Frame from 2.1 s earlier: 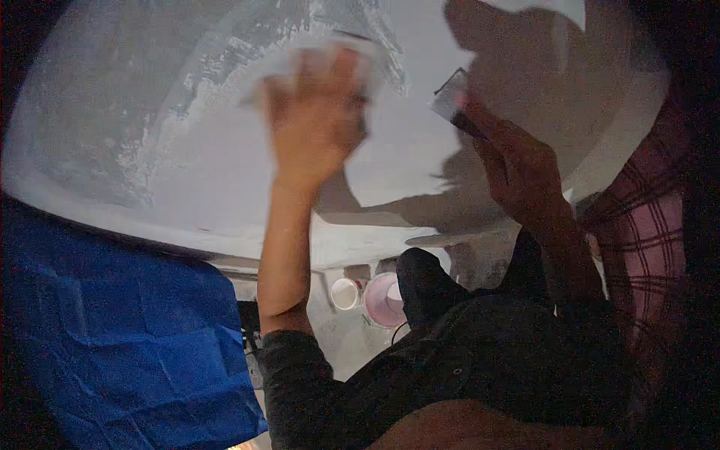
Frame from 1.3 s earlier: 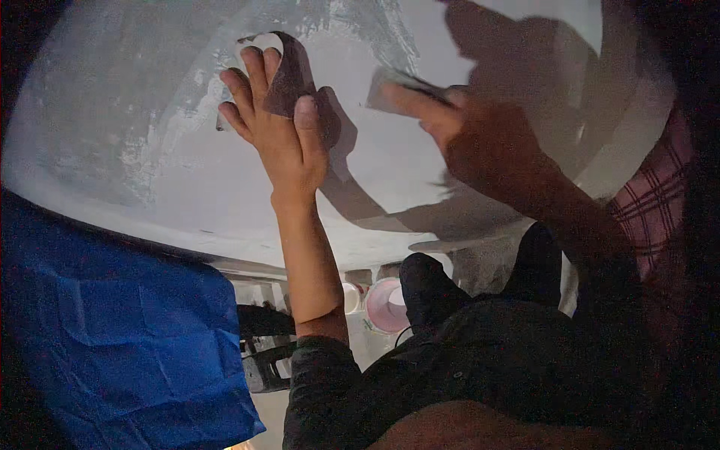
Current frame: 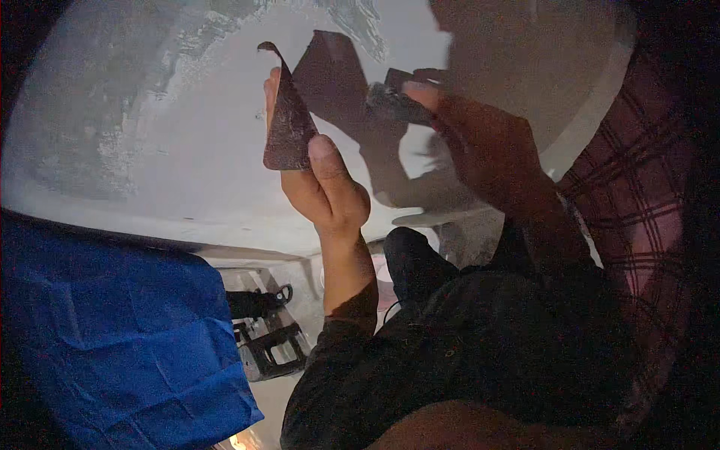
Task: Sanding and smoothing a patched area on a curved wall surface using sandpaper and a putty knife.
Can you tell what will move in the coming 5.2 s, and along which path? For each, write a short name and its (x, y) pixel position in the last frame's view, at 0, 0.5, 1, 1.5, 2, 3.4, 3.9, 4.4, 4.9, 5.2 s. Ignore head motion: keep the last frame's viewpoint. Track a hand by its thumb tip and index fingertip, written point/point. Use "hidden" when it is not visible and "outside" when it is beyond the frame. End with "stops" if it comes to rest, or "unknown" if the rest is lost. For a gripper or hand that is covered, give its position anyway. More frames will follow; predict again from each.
dark sandpaper sheet with white backing: (286, 121) (254, 124) (231, 26) outside (271, 8) (265, 7) (288, 8) (371, 21) (313, 32) (186, 98)
metal putty knife: (407, 99) (453, 80) (394, 46) (381, 28) (370, 36) (376, 36) (475, 110) (544, 115) (542, 114) (511, 99)
left hand: (312, 137)/(284, 103) (275, 138)/(242, 95) (265, 46)/(234, 2) (297, 21)/outside (297, 26)/outside (296, 28)/outside (335, 34)/(313, 1) (397, 67)/(403, 37) (334, 60)/(322, 14) (217, 97)/(184, 80)
right hand: (443, 127)/(414, 89) (483, 88)/(470, 56) (420, 80)/(393, 40) (401, 68)/(371, 27) (389, 63)/(361, 22) (410, 63)/(369, 37) (472, 126)/(456, 89) (534, 126)/(533, 95) (528, 122)/(532, 97) (509, 123)/(505, 87)

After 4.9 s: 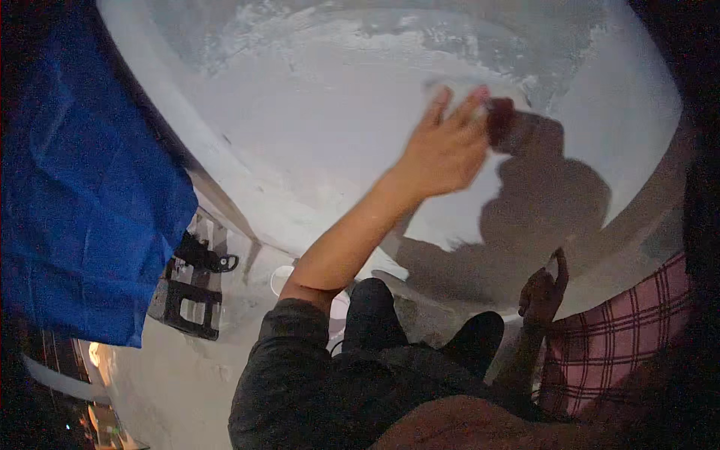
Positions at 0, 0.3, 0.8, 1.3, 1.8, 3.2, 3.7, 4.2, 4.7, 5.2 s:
dark sandpaper sheet with white backing: (478, 112) (360, 62) (411, 145) (380, 137) (388, 141) (387, 143) (442, 105) (457, 84) (400, 98) (420, 90)
metal putty knife: (552, 268) (543, 246) (518, 177) (504, 159) (511, 169) (546, 191) (532, 222) (577, 254) (535, 192) (558, 116)
left hand: (473, 142)/(495, 108) (384, 87)/(371, 48) (443, 176)/(406, 129) (420, 185)/(403, 179) (439, 189)/(412, 182) (438, 186)/(411, 184) (462, 144)/(451, 94) (461, 131)/(470, 91) (423, 139)/(411, 108) (446, 125)/(420, 64)
right hand: (541, 267)/(552, 252) (532, 260)/(545, 236) (503, 205)/(520, 171) (491, 190)/(507, 154) (499, 204)/(511, 174) (533, 232)/(559, 191) (527, 251)/(549, 215) (562, 264)/(592, 244) (539, 226)/(542, 185) (581, 166)/(574, 141)

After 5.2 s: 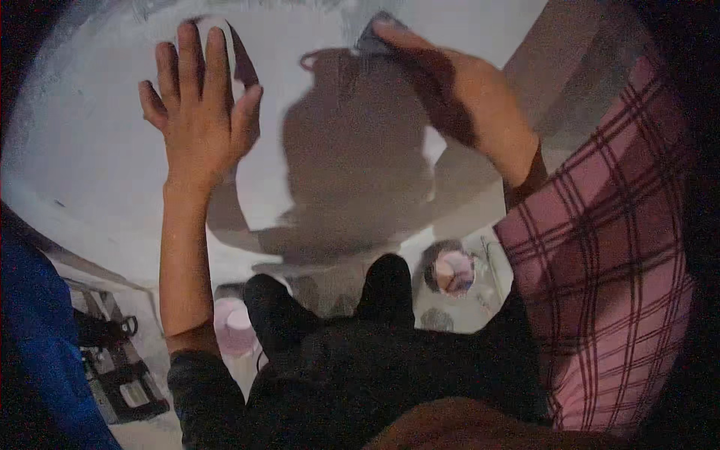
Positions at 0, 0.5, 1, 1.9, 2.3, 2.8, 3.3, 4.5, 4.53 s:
dark sandpaper sheet with white backing: (219, 62) (221, 55) (219, 59) (207, 59) hidden hidden hidden (206, 62) (205, 61)
metal putty knife: (387, 40) (362, 28) (341, 34) (320, 44) (321, 34) (332, 28) (335, 34) stops
right hand: (425, 83)/(410, 61) (363, 79)/(345, 45) (356, 71)/(334, 23) (324, 73)/(322, 25) (322, 75)/(322, 29) (335, 65)/(341, 19) (332, 71)/(335, 23) (326, 65)/(326, 21) (325, 66)/(327, 21)

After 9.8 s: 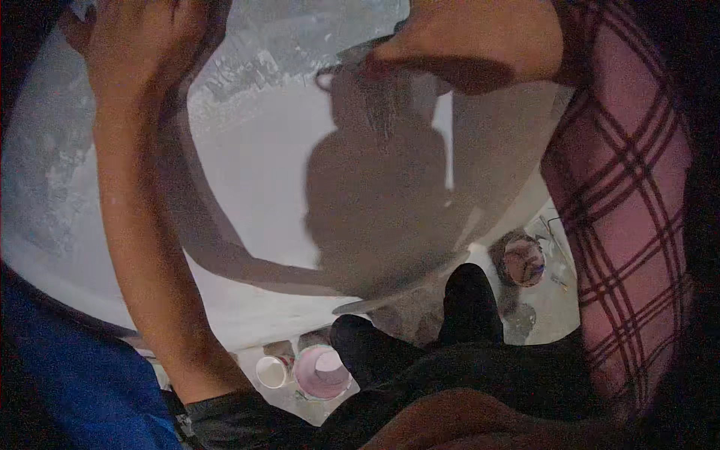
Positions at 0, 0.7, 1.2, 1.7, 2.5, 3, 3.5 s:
metal putty knife: (377, 56) (401, 57) (390, 57) (384, 69) (354, 116) (355, 120) (348, 117)
right hand: (446, 66)/(387, 61) (457, 91)/(396, 62) (450, 95)/(399, 67) (427, 110)/(393, 83) (360, 152)/(344, 116) (359, 146)/(346, 112) (346, 151)/(330, 109)

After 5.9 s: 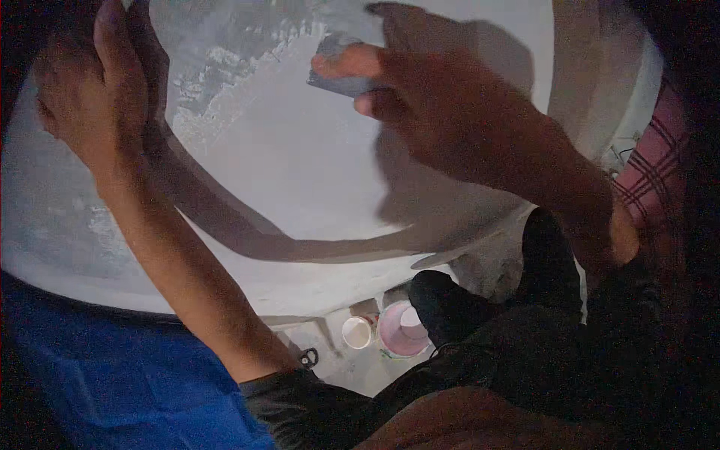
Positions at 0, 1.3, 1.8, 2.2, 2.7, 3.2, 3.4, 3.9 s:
dark sandpaper sheet with white backing: hidden hidden hidden hidden (89, 17) (141, 65) (162, 83) hidden
metal putty knife: (343, 67) (346, 68) (414, 134) (471, 133) outside outside (442, 2) outside
right hand: (373, 101)/(339, 75) (366, 94)/(326, 63) (440, 162)/(396, 109) (497, 165)/(475, 105) (500, 46)/outside (521, 31)/outside (497, 33)/outside outside

